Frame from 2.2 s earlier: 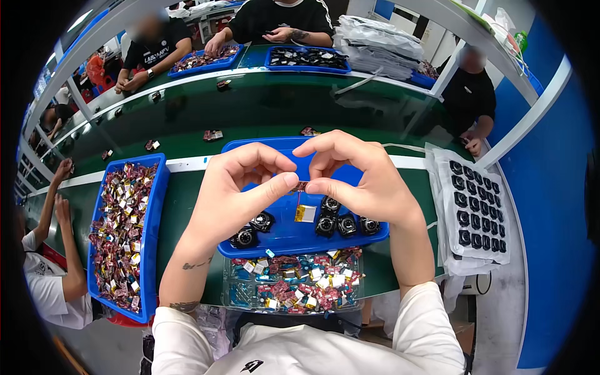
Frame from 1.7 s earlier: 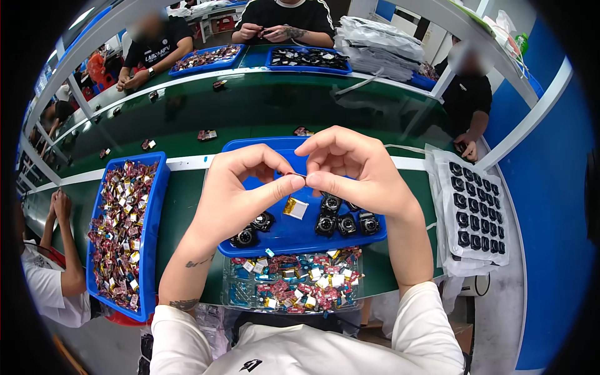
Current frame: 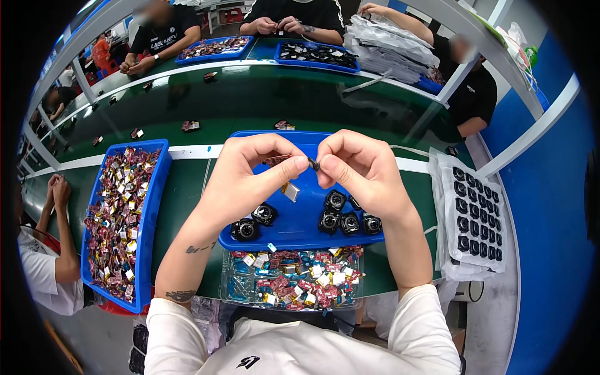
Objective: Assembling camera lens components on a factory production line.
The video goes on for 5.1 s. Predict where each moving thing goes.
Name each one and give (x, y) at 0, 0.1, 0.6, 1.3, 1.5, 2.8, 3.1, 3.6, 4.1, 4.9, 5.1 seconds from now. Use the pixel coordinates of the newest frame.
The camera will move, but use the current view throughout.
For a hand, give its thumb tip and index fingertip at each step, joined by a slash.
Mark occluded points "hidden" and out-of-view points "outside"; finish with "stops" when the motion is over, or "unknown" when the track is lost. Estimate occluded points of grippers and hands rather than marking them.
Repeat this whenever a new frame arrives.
red circuit board with battery: (281, 164) (285, 171) (275, 166) (269, 163) (270, 161) (272, 163) (267, 163) (288, 158) (286, 160) (302, 151) (301, 148)
black lens housing: (335, 200) (335, 200) (336, 200) (318, 173) (316, 163) (303, 163) (297, 163) (300, 156) (304, 153) (311, 149) (307, 147)
left hand: (306, 163)/(302, 165) (312, 176)/(309, 175) (304, 170)/(301, 171) (297, 164)/(296, 167) (299, 161)/(295, 163) (290, 158)/(289, 160) (287, 157)/(286, 159) (293, 160)/(291, 146) (292, 159)/(290, 147) (297, 153)/(293, 155) (294, 147)/(288, 146)
right hand: (325, 155)/(319, 158) (321, 158)/(319, 166) (347, 193)/(331, 180) (314, 195)/(325, 183) (306, 174)/(307, 158) (298, 162)/(297, 147) (296, 161)/(295, 148) (307, 149)/(304, 143) (312, 143)/(306, 134) (308, 149)/(316, 139) (309, 150)/(314, 141)

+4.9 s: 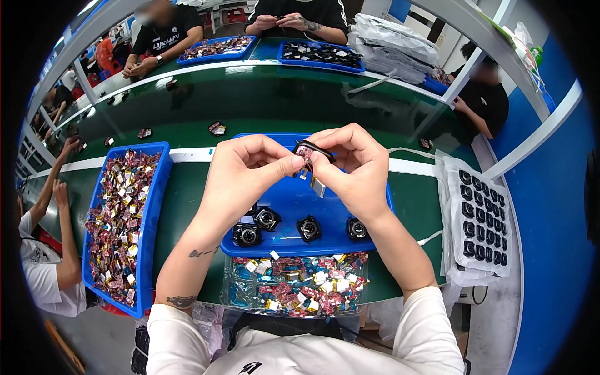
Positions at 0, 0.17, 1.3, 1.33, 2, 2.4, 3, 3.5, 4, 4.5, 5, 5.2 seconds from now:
red circuit board with battery: (305, 156) (303, 153) (299, 126) stops
black lens housing: (314, 154) (310, 152) (297, 128) stops
left hand: (299, 159)/(295, 161) (296, 153)/(290, 152) (311, 130)/(293, 144) (307, 138)/(288, 156) (286, 260)/(290, 254) (283, 261)/(280, 255) (289, 268)/(295, 262) (293, 271)/(293, 265) (295, 275)/(291, 269) (294, 272)/(298, 262) stops
right hand: (311, 156)/(319, 145) (311, 156)/(317, 146) (390, 180)/(390, 178) (387, 181)/(387, 179) (310, 262)/(314, 255) (300, 274)/(301, 265) (306, 267)/(305, 260) (311, 269)/(314, 263) (310, 271)/(310, 263) (307, 276)/(305, 264) (311, 267)/(309, 257) (311, 273)/(312, 265)

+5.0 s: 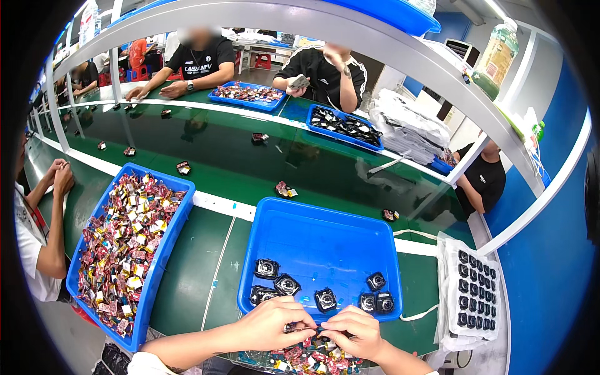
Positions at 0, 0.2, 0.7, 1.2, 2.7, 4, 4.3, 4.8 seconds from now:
red circuit board with battery: (302, 327) (301, 327) (298, 328) (297, 328) (292, 313) (294, 314) (292, 314) (289, 313)
black lens housing: (325, 300) (325, 300) (325, 300) (325, 300) (325, 300) (335, 320) (346, 314) (367, 299)
left hand: (310, 333)/(312, 326) (312, 333)/(313, 328) (312, 334)/(311, 330) (312, 335)/(312, 331) (309, 320)/(309, 318) stops
right hand: (324, 333)/(325, 324) (324, 337)/(326, 331) (326, 335)/(325, 332) (326, 336)/(326, 334) (330, 323)/(331, 307) (334, 323)/(330, 313) (342, 315)/(339, 308) (358, 300)/(356, 294)

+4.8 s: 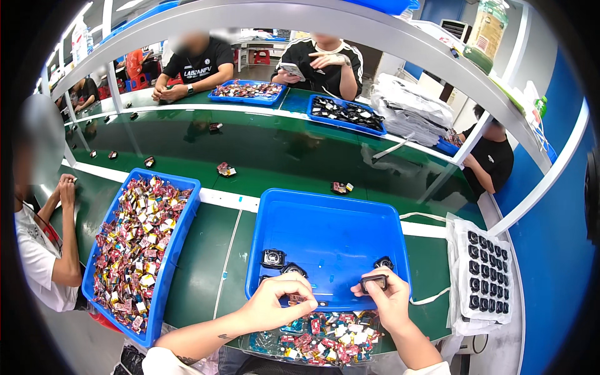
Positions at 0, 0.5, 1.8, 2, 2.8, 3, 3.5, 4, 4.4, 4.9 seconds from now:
red circuit board with battery: (296, 299) (328, 282) (350, 274) (351, 277) (374, 278) (378, 276) (376, 276) (380, 280) (362, 273) (374, 279)
black lens housing: (374, 283) (366, 275) (371, 276) (370, 281) (381, 277) (384, 275) (382, 275) (384, 278) (365, 273) (377, 278)
left hand: (314, 307)/(313, 304) (338, 284)/(335, 284) (360, 273)/(360, 272) (361, 276)/(360, 275) (366, 279)/(364, 278) (368, 281)/(366, 278) (370, 278)/(360, 274) (382, 284)/(373, 280) (347, 277)/(342, 274) (365, 284)/(361, 280)
right hand: (365, 284)/(363, 279) (368, 271)/(367, 263) (366, 277)/(365, 262) (367, 280)/(366, 267) (377, 273)/(384, 267) (379, 276)/(389, 270) (377, 278)/(387, 272) (388, 276)/(394, 275) (356, 275)/(360, 268) (374, 281)/(380, 277)

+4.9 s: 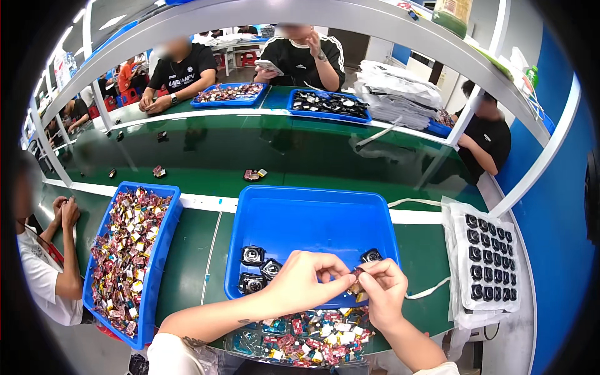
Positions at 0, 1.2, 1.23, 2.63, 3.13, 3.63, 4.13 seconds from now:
red circuit board with battery: (358, 276) (366, 187) stops
black lens housing: (362, 275) (365, 189) stops
red circuit board with battery: hidden hidden hidden (343, 287) (342, 285) (333, 280) (321, 273)
left hand: (350, 281)/(347, 277) (362, 171)/(350, 179) (362, 172)/(349, 183) (334, 290)/(336, 281) (340, 288)/(334, 278) (337, 284)/(332, 280) (339, 278)/(337, 277)
right hand: (361, 278)/(368, 273) (321, 319)/(325, 310) (316, 333)/(319, 320) (348, 285)/(350, 269) (349, 289)/(351, 279) (352, 279)/(352, 270) (359, 279)/(351, 278)

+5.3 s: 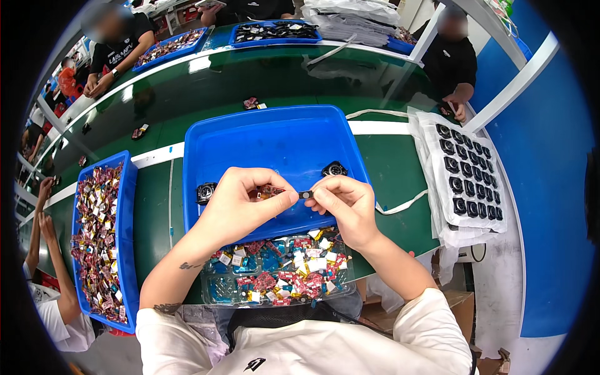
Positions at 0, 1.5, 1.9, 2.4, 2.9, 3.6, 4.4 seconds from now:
red circuit board with battery: (269, 192) (172, 154) (203, 157) (214, 165) (214, 161) (242, 141) (246, 139)
black lens housing: (206, 192) (230, 197) (256, 151) (252, 160) (253, 157) (258, 142) (261, 138)
left hand: (293, 196)/(292, 199) (195, 152)/(198, 152) (224, 157)/(224, 155) (230, 160)/(229, 155) (229, 159)/(229, 154) (228, 155)/(225, 146) (238, 144)/(236, 145)
right hand: (318, 191)/(309, 194) (225, 216)/(232, 201) (242, 157)/(236, 137) (240, 163)/(229, 149) (240, 160)/(228, 143) (258, 131)/(242, 119) (253, 143)/(243, 122)

